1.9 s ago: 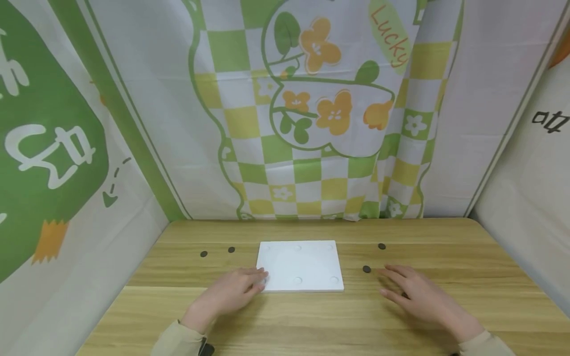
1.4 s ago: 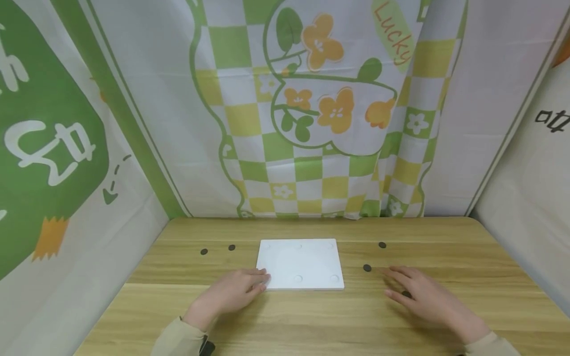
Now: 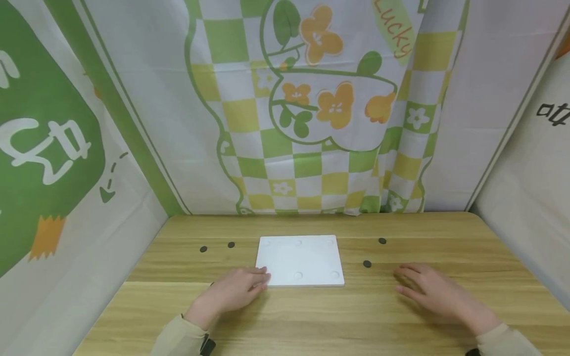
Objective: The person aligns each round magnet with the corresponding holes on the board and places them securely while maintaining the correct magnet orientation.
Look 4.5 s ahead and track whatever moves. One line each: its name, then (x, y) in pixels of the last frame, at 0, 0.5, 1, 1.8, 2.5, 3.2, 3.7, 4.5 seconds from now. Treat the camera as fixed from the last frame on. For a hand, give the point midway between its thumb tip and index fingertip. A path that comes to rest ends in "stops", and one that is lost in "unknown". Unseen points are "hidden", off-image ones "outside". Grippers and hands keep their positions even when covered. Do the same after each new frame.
right hand: (383, 276) (388, 276) (390, 277) (394, 278) (394, 280) (396, 285) stops

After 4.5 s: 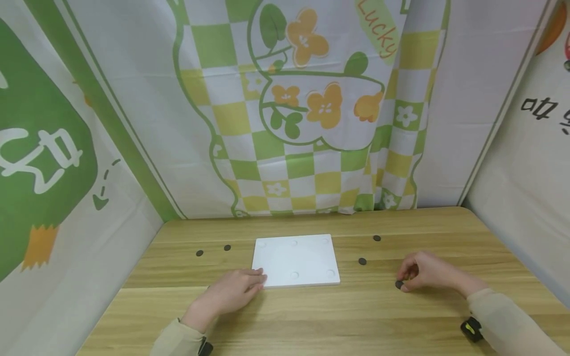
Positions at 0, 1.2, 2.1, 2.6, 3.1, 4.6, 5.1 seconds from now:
round black magnet: (399, 284) (399, 284) (392, 279) (389, 277) (380, 275) (357, 270) (352, 269)
right hand: (390, 282) (389, 282) (383, 278) (379, 276) (371, 273) (349, 268) (345, 268)

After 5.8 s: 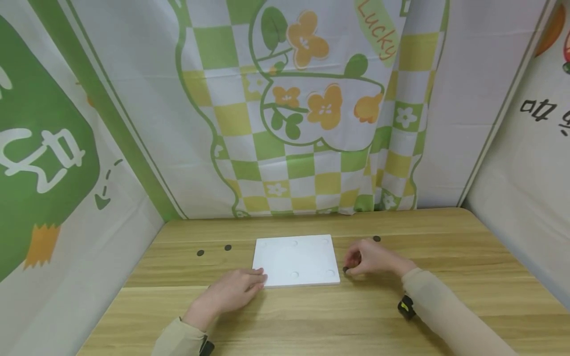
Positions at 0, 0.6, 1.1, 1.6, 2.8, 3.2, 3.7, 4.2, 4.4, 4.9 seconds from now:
round black magnet: (346, 269) (339, 270) (333, 271) stops
right hand: (338, 267) (332, 269) (327, 269) (325, 269) (322, 270) (322, 270) (322, 270) (322, 269) (322, 266) (326, 261)

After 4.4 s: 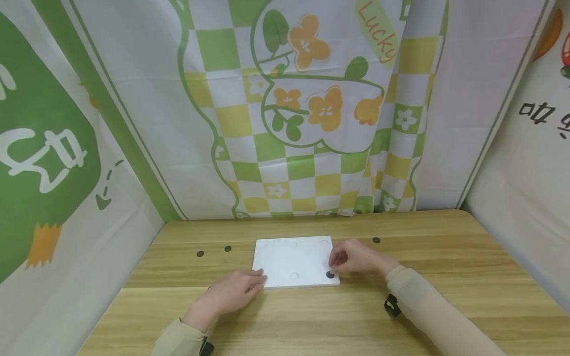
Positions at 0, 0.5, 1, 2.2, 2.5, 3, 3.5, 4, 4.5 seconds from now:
right hand: (322, 267) (326, 262) (333, 263) (343, 264) (346, 264) (350, 264) stops

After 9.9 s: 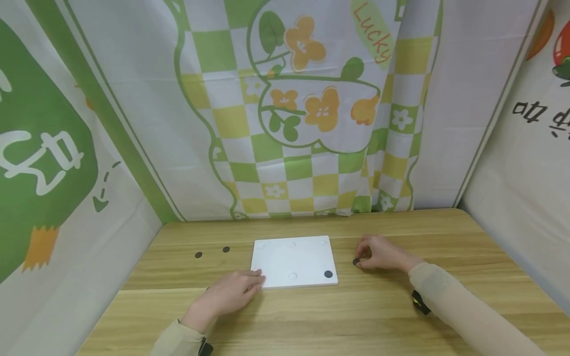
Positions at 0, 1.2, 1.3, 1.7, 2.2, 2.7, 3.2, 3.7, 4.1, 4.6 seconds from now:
round black magnet: (356, 261) (357, 261) (357, 261) (354, 260) (350, 255) (347, 253) (343, 250) (340, 248) (336, 246) (333, 244)
right hand: (347, 260) (348, 260) (348, 260) (344, 259) (341, 255) (338, 253) (335, 250) (331, 247) (327, 246) (325, 244)

